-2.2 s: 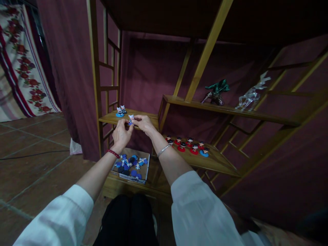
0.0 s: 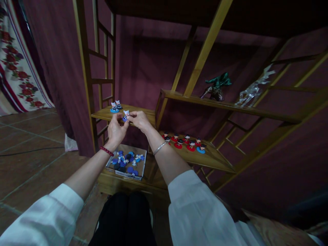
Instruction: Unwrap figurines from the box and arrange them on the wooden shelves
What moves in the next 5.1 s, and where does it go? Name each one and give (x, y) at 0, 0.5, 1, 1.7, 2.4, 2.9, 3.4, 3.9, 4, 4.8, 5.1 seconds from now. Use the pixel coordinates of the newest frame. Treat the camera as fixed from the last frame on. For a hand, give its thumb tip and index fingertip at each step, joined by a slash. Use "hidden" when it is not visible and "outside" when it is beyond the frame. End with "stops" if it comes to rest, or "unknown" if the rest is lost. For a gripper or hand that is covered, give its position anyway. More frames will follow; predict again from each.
right hand: (127, 118)/(126, 116) (127, 117)/(127, 116) (127, 116)/(128, 114) (127, 115)/(127, 113) (128, 116)/(128, 114) (128, 116)/(127, 115) (131, 115)/(132, 111) (133, 116)/(135, 112) stops

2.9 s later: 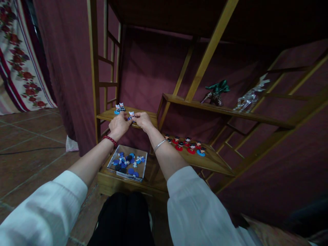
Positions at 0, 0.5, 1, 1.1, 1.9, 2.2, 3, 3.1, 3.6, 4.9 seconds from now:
left hand: (132, 120)/(128, 115) (132, 120)/(128, 116) (129, 121)/(127, 118) (129, 121)/(127, 119) (128, 121)/(127, 121) (127, 121)/(126, 121) (128, 124)/(129, 122) (128, 124)/(129, 122) (129, 123)/(129, 122) (131, 121)/(128, 119)
right hand: (131, 118)/(131, 117) (134, 118)/(135, 114) (136, 118)/(138, 114) (137, 118)/(138, 114) (136, 120)/(136, 116) (137, 119)/(137, 116) (138, 120)/(137, 117) (138, 120)/(137, 117) (135, 119)/(135, 116) (131, 118)/(131, 116)

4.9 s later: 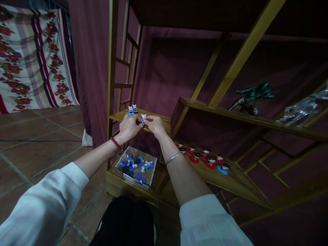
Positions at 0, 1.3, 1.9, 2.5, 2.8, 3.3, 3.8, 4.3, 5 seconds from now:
white-haired figurine on purple base: (143, 120) (144, 119) (146, 118) (147, 116) (148, 116) (148, 115) (148, 114) stops
left hand: (143, 124)/(139, 122) (143, 124)/(139, 121) (145, 122)/(142, 120) (143, 119)/(142, 119) (144, 119)/(144, 119) (144, 120)/(144, 119) (147, 120)/(146, 119) (149, 120)/(145, 121) (152, 119)/(146, 121)
right hand: (143, 121)/(143, 119) (143, 121)/(143, 120) (145, 119)/(145, 118) (146, 117)/(147, 116) (146, 118)/(147, 117) (146, 116)/(147, 116) (147, 116)/(148, 115) (146, 115)/(147, 113) (145, 114)/(146, 113)

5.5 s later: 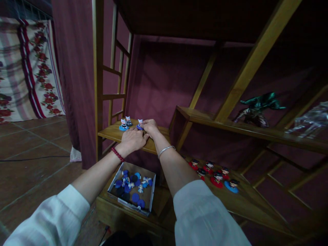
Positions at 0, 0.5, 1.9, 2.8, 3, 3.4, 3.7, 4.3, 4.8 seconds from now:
left hand: (149, 134)/(142, 135) (149, 134)/(142, 135) (140, 142)/(141, 140) (136, 157)/(140, 153) (136, 161)/(140, 156) (134, 171)/(137, 167) (132, 180)/(135, 177) (128, 204)/(132, 198) (127, 209)/(133, 205)

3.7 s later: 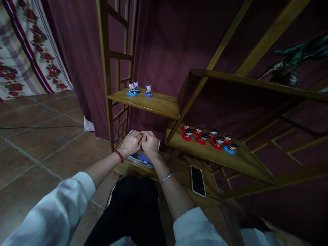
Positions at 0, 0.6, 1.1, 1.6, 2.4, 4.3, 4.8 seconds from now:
left hand: (141, 139)/(144, 138) (138, 158)/(141, 155) (137, 162)/(141, 160) (137, 161)/(139, 160) (135, 155)/(134, 157) (136, 152)/(139, 153) (136, 152)/(138, 153)
right hand: (145, 135)/(141, 132) (143, 153)/(139, 150) (142, 158)/(138, 155) (142, 158)/(139, 156) (140, 157)/(138, 155) (139, 155)/(138, 154) (140, 154)/(137, 152)

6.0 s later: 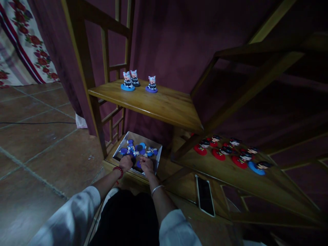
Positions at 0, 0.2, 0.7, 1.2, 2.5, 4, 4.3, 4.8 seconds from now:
small white and purple figurine: (136, 153) (136, 153) (136, 153) (136, 153) (141, 157) (141, 161) stops
right hand: (142, 162)/(139, 158) (144, 161)/(140, 159) (142, 155)/(139, 152) (138, 156)/(137, 150) (141, 158)/(141, 154) (141, 164)/(140, 159) stops

